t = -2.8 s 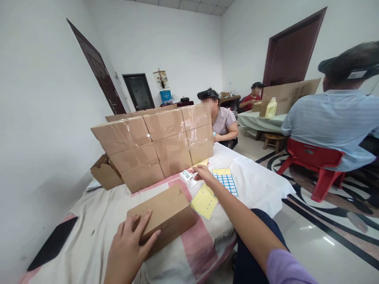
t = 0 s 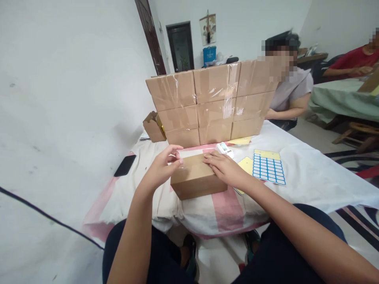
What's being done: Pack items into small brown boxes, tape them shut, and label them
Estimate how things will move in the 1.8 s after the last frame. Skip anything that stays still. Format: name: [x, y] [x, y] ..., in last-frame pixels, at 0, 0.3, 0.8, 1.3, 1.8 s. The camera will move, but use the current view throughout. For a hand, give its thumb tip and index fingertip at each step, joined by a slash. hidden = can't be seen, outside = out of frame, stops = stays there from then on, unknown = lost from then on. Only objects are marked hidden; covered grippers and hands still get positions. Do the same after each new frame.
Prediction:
left hand: [183, 161]/[184, 151] [189, 164]/[191, 154] [189, 164]/[191, 149] [189, 165]/[191, 148] [190, 168]/[191, 149]

